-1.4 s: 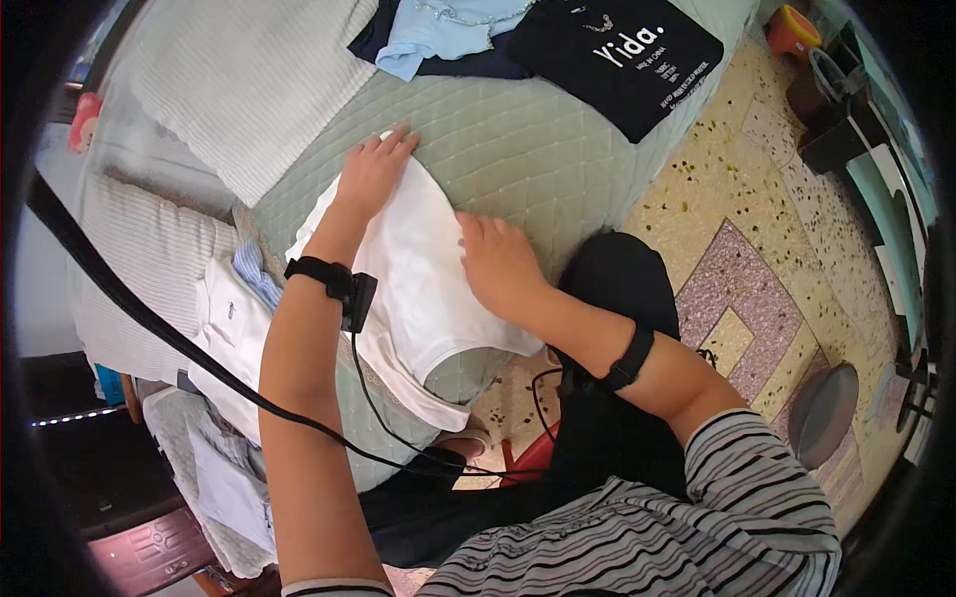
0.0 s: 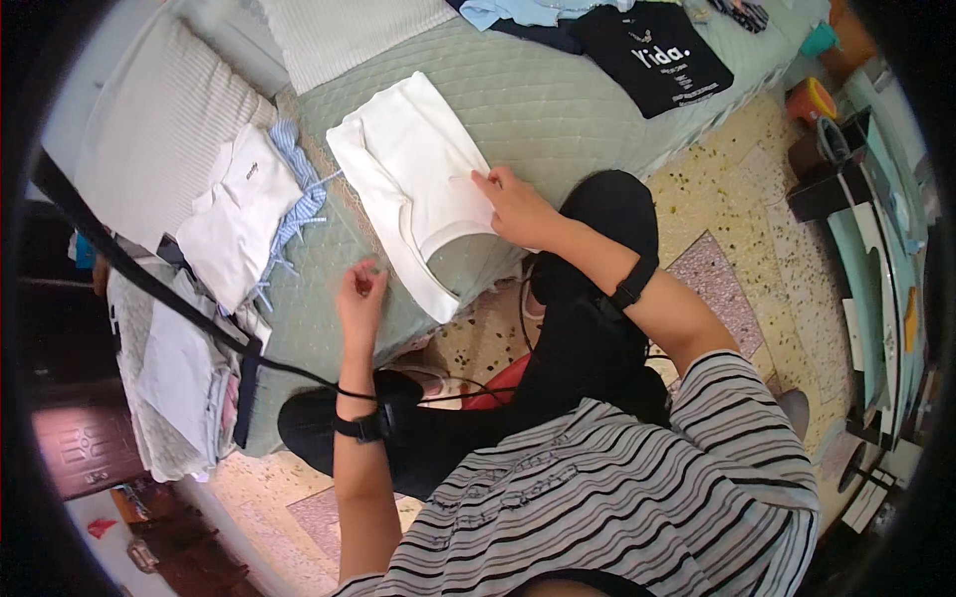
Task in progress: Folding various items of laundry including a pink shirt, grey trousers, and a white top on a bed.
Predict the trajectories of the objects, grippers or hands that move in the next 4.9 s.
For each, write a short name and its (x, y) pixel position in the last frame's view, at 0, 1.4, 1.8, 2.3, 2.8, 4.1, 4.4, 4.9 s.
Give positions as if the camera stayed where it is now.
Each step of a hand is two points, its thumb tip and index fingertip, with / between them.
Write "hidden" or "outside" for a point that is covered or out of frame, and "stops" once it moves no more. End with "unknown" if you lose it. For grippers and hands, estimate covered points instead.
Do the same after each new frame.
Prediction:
left hand: (382, 274)/(372, 263) (420, 305)/(432, 274) (404, 306)/(406, 269) (413, 297)/(416, 252) (416, 285)/(411, 243) (387, 223)/(357, 203) (401, 258)/(392, 228) (379, 286)/(383, 259)
right hand: (499, 214)/(478, 182) (547, 236)/(538, 224) (553, 211)/(536, 205) (526, 204)/(485, 202) (517, 203)/(485, 200) (479, 180)/(471, 141) (497, 190)/(478, 169) (514, 204)/(501, 198)

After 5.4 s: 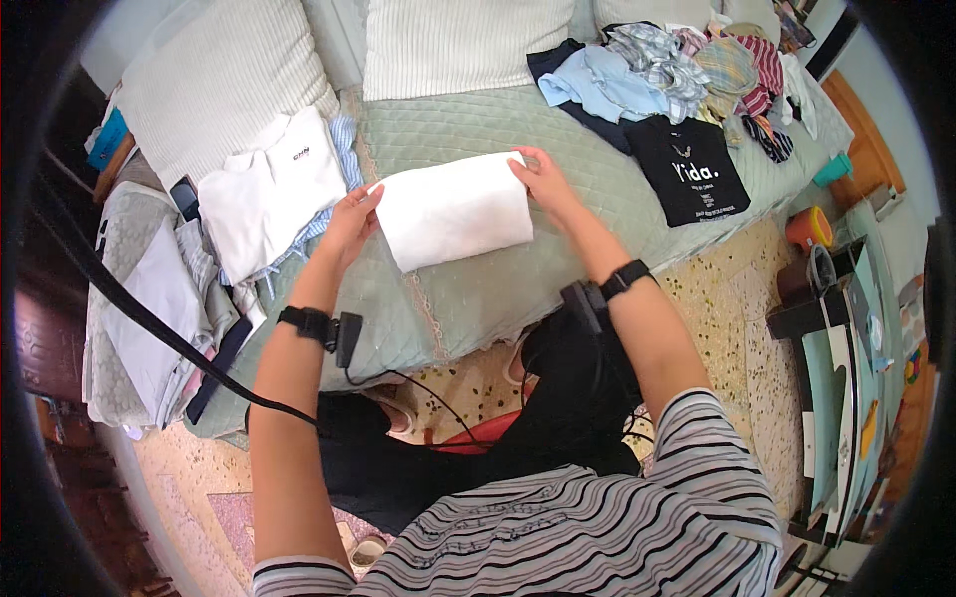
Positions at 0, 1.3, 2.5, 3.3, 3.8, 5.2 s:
white tank top: (454, 209) (451, 213) (390, 217) (258, 184) stops
light blue knit polo shirt: (600, 84) (600, 84) (600, 84) (600, 84) (599, 85) (442, 313)
left hand: (382, 189)/(388, 188) (427, 227)/(396, 238) (331, 234)/(351, 222) (259, 284)/(267, 274) (302, 269)/(308, 264) (361, 332)/(380, 303)
right hand: (506, 168)/(511, 156) (481, 214)/(502, 195) (441, 207)/(433, 194) (516, 114)/(537, 98) (574, 126)/(580, 121) (449, 332)/(438, 314)

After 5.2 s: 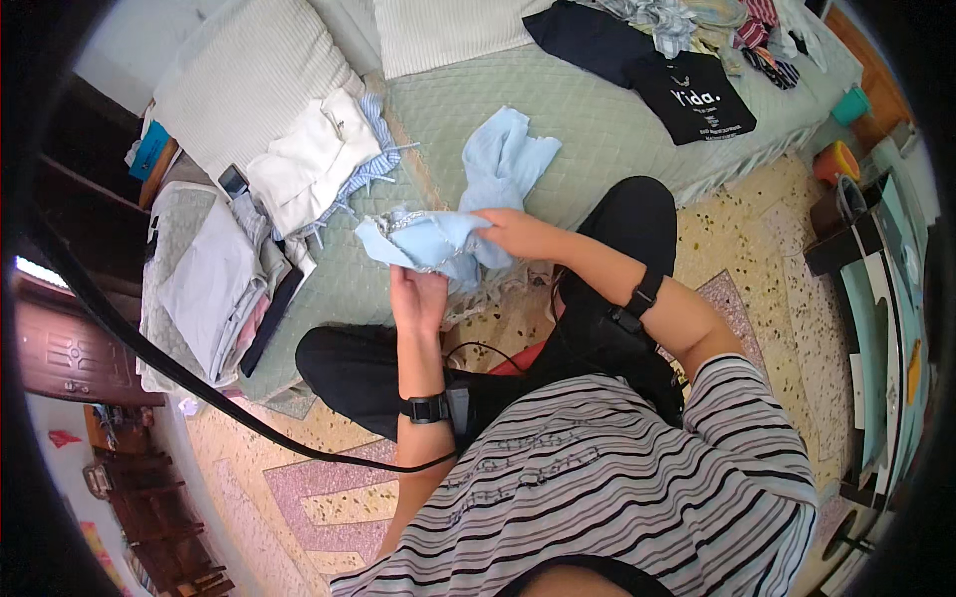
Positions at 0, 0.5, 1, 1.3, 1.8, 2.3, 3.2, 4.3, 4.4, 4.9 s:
light blue knit polo shirt: (463, 216) (470, 215) (480, 217) (471, 217) (483, 209) (431, 238) (365, 203) (400, 213) (401, 209) (426, 195)
left hand: (397, 248)/(412, 224) (411, 268)/(407, 252) (448, 260)/(424, 250) (425, 273)/(422, 254) (472, 260)/(448, 234) (394, 178)/(396, 177) (230, 102)/(258, 98) (267, 139)/(295, 126) (264, 143)/(290, 132) (308, 157)/(341, 138)
right hand: (474, 242)/(466, 231) (522, 159)/(500, 153) (480, 220)/(460, 209) (518, 180)/(498, 169) (517, 192)/(493, 185) (472, 162)/(445, 132) (465, 201)/(434, 165) (415, 206)/(408, 187) (417, 195)/(404, 181) (413, 90)/(395, 79)

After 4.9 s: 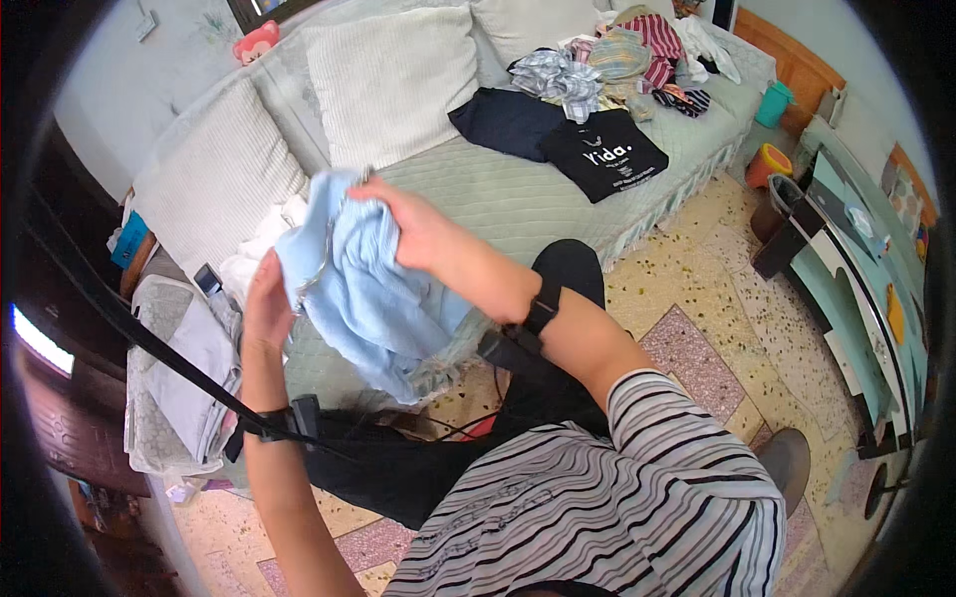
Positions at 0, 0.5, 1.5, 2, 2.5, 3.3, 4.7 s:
light blue knit polo shirt: (366, 284) (392, 256) (341, 250) (312, 287) (369, 264) (291, 302) (317, 281)
left hand: (274, 258)/(299, 242) (399, 292)/(400, 278) (223, 183)/(242, 175) (187, 191)/(211, 179) (235, 271)/(233, 226) (159, 208)/(177, 191) (156, 241)/(167, 233)
right hand: (348, 201)/(335, 192) (351, 181)/(324, 149) (428, 212)/(404, 200) (381, 278)/(366, 261) (433, 117)/(426, 113) (383, 252)/(377, 215) (392, 144)/(391, 131)

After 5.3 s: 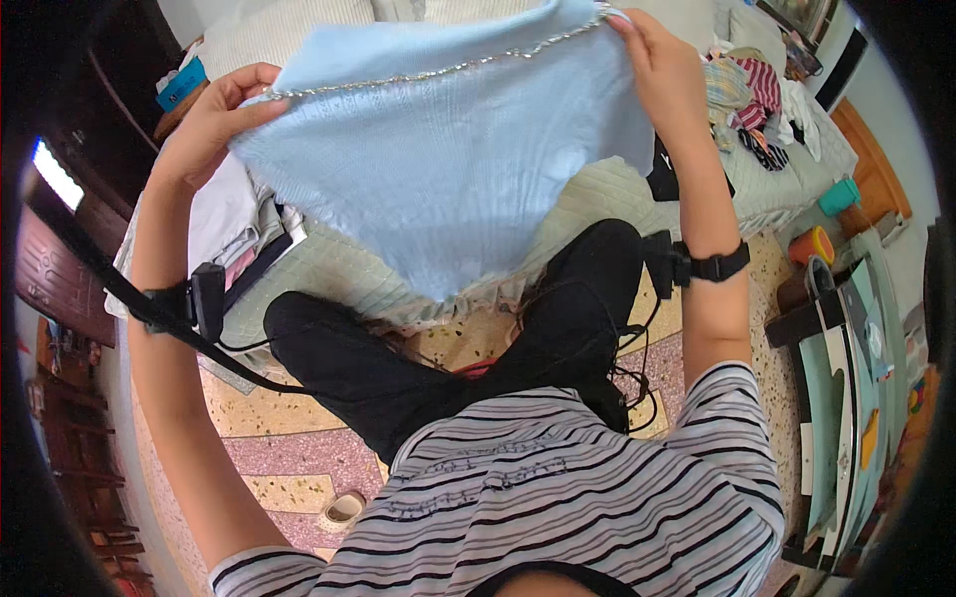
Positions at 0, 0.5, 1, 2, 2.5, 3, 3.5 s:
light blue knit polo shirt: (448, 149) (465, 133) (477, 186) (485, 192) (473, 181) (487, 187) (473, 175)
left hand: (286, 106)/(292, 86) (363, 39)/(360, 32) (432, 207)/(413, 189) (418, 243)/(409, 248) (423, 221)/(421, 229) (424, 217)/(420, 232) (259, 133)/(238, 141)
right hand: (608, 27)/(611, 20) (586, 19)/(591, 14) (516, 191)/(522, 168) (556, 228)/(579, 215) (466, 180)/(471, 155) (428, 135)/(443, 113) (427, 133)/(440, 111)

